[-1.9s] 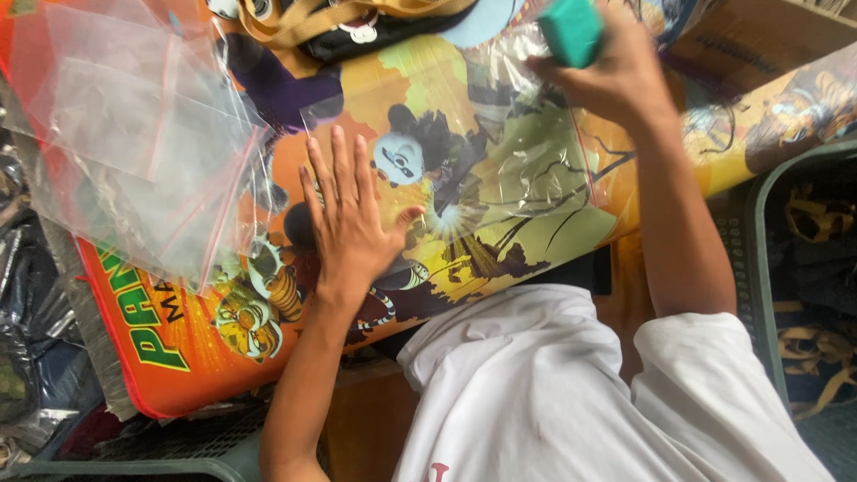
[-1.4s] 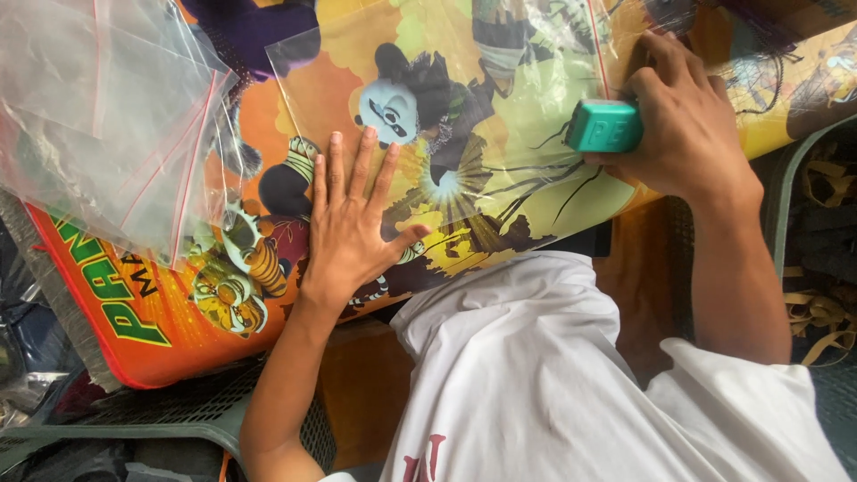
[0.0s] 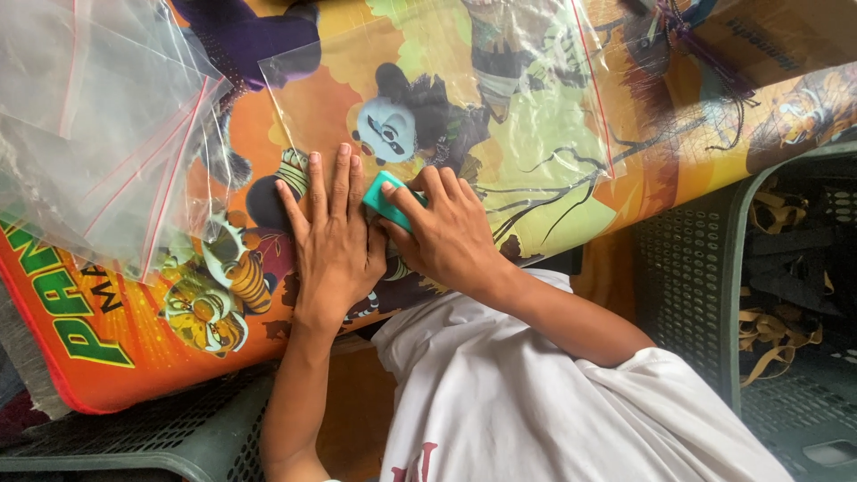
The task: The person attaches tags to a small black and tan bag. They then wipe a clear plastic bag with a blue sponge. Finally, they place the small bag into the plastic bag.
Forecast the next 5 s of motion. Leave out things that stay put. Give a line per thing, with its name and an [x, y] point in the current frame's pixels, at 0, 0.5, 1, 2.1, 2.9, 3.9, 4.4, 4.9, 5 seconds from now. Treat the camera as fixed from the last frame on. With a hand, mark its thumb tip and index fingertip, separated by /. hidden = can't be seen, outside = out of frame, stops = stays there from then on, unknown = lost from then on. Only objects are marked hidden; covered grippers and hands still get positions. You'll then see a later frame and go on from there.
teal rectangular block: [392, 201] [575, 82] [610, 61] [322, 169] outside [274, 138] [269, 116] [319, 72] [354, 45]
left hand: [376, 228]/[360, 156] [379, 219]/[356, 157] [376, 238]/[332, 176] [373, 250]/[330, 185] [379, 237]/[318, 177] [381, 241]/[316, 189] [382, 240]/[316, 189] [381, 240]/[316, 180] [380, 240]/[316, 180]
right hand: [386, 219]/[392, 194] [553, 87]/[586, 72] [591, 64]/[627, 51] [314, 189]/[297, 140] outside [271, 161]/[248, 113] [259, 135]/[249, 87] [315, 99]/[308, 37] [348, 70]/[346, 7]

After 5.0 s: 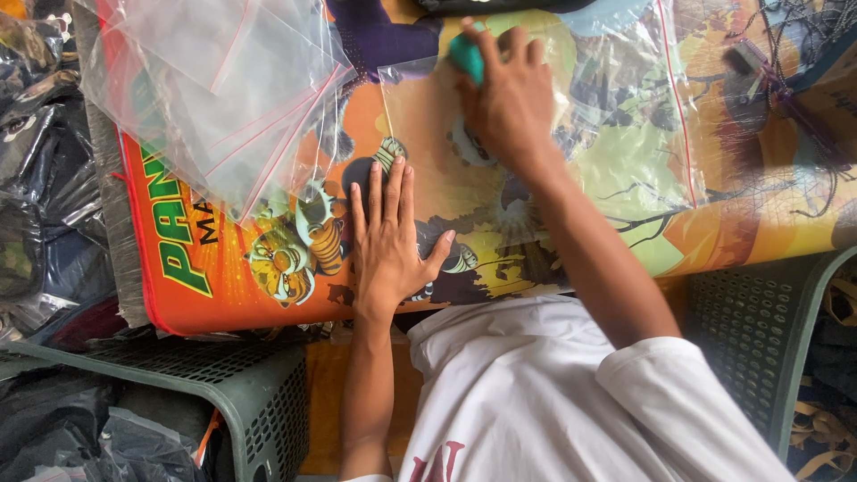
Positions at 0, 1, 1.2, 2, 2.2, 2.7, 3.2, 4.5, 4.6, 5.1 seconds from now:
teal rectangular block: [467, 58] [722, 47] [740, 93] [740, 93] [741, 87] [745, 72] [748, 56] [572, 122] [548, 156] [657, 77]
clear plastic zip bag: [549, 134] [549, 134] [549, 134] [560, 255] [528, 208] [537, 154] [547, 113] stops
left hand: [451, 232]/[409, 166] [467, 277]/[437, 196] [470, 311]/[441, 218] [304, 262]/[329, 259] [302, 152]/[317, 152] [463, 208]/[451, 140] [476, 214]/[452, 137] [474, 211]/[442, 130] stops
right hand: [456, 79]/[469, 25] [708, 56]/[753, 7] [666, 165]/[690, 112] [780, 197]/[785, 200] [735, 43]/[738, 56] [693, 24]/outside [709, 60]/[779, 26] [544, 158]/[573, 83] [532, 184]/[541, 115] [620, 108]/[662, 21]

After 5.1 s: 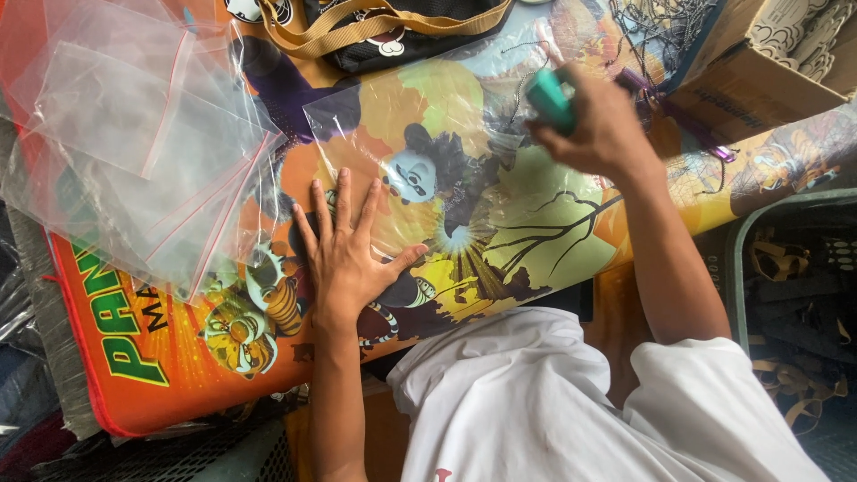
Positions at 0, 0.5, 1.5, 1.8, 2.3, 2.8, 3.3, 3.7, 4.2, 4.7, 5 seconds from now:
teal rectangular block: [550, 102] [589, 62] [391, 222] [425, 203] [608, 107] [448, 168] [421, 151] [570, 63] [532, 45] [394, 116] [520, 36]
left hand: [425, 249]/[379, 179] [425, 250]/[377, 180] [395, 266]/[363, 182] [418, 260]/[358, 183] [422, 262]/[361, 181] [412, 253]/[370, 201] [418, 259]/[366, 186] [417, 255]/[366, 185] [418, 260]/[366, 186] stops
right hand: [529, 131]/[543, 56] [559, 85]/[592, 73] [396, 249]/[379, 208] [428, 227]/[418, 207] [592, 121]/[616, 102] [445, 183]/[440, 148] [418, 171]/[399, 139] [555, 74]/[564, 33] [517, 62]/[517, 28] [393, 141]/[367, 104] [503, 59]/[504, 19]

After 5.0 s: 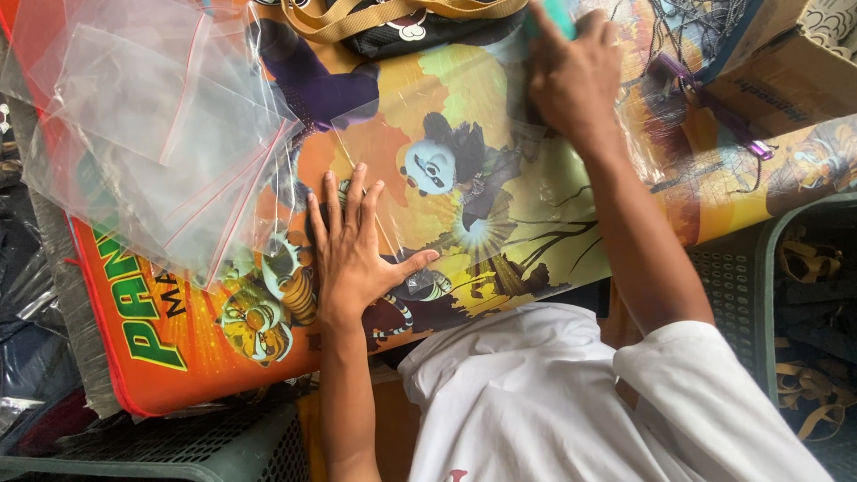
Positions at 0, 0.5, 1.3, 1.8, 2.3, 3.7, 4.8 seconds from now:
teal rectangular block: [552, 20] outside [616, 122] [487, 167] [522, 78] [646, 90] [650, 106]
clear plastic zip bag: [485, 154] [485, 154] [485, 154] [485, 154] [485, 154] [439, 183] [443, 187]
small black and tan bag: [422, 20] [422, 20] [422, 20] [422, 20] [422, 20] [422, 20] outside
left hand: [438, 256]/[379, 179] [439, 260]/[381, 181] [444, 287]/[381, 183] [442, 286]/[370, 178] [442, 287]/[367, 176] [326, 252]/[353, 225] [343, 37]/[308, 22]
right hand: [531, 45]/[534, 1] outside [599, 136]/[603, 97] [478, 195]/[465, 159] [507, 105]/[503, 64] [610, 104]/[639, 68] outside

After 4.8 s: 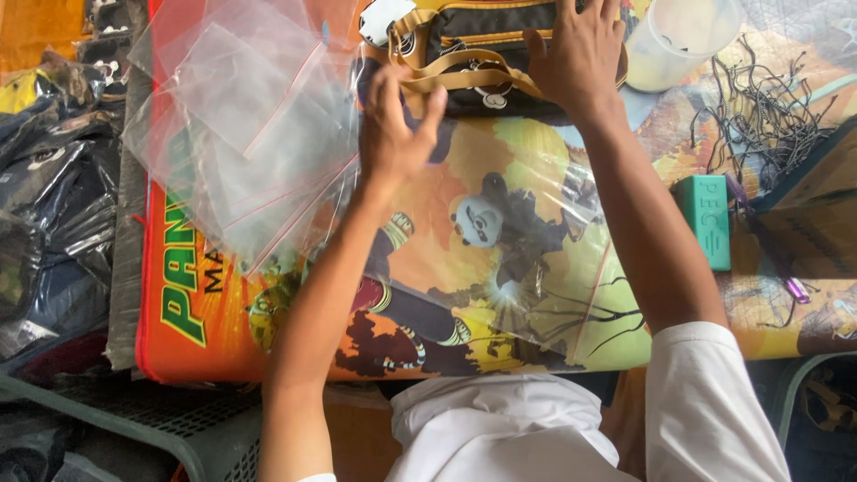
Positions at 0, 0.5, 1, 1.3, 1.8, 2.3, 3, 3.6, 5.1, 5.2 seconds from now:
small black and tan bag: [506, 56] [496, 62] [488, 127] [477, 230] [483, 238] [495, 239] [502, 200] [499, 215] [512, 235] [512, 238]
left hand: [441, 96]/[414, 75] [448, 41]/[415, 15] [401, 97]/[382, 48] [419, 215]/[395, 178] [419, 229]/[413, 202] [464, 252]/[462, 224] [464, 189]/[468, 187] [499, 246]/[510, 220] [464, 287]/[468, 263] [466, 291]/[471, 266]

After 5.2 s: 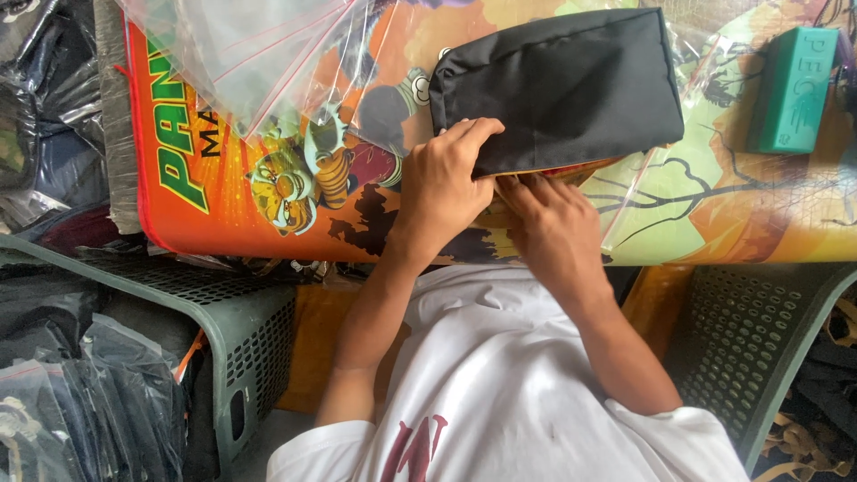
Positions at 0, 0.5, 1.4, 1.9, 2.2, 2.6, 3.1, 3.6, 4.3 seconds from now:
small black and tan bag: [556, 94] [555, 94] [564, 81] [580, 82] [579, 79] [591, 69] [608, 66] [598, 84] [585, 106]
left hand: [492, 162]/[501, 130] [502, 174]/[528, 128] [510, 168]/[522, 99] [564, 140]/[568, 121] [563, 122]/[547, 118] [580, 133]/[588, 110] [599, 136]/[625, 102] [612, 162]/[634, 125] [577, 194]/[591, 142]
right hand: [502, 210]/[507, 185] [516, 166]/[518, 148] [662, 167]/[692, 122] [645, 163]/[634, 167] [624, 181]/[618, 170] [624, 157]/[620, 133] [611, 146]/[597, 131] [593, 144]/[594, 145] [627, 122]/[667, 102]

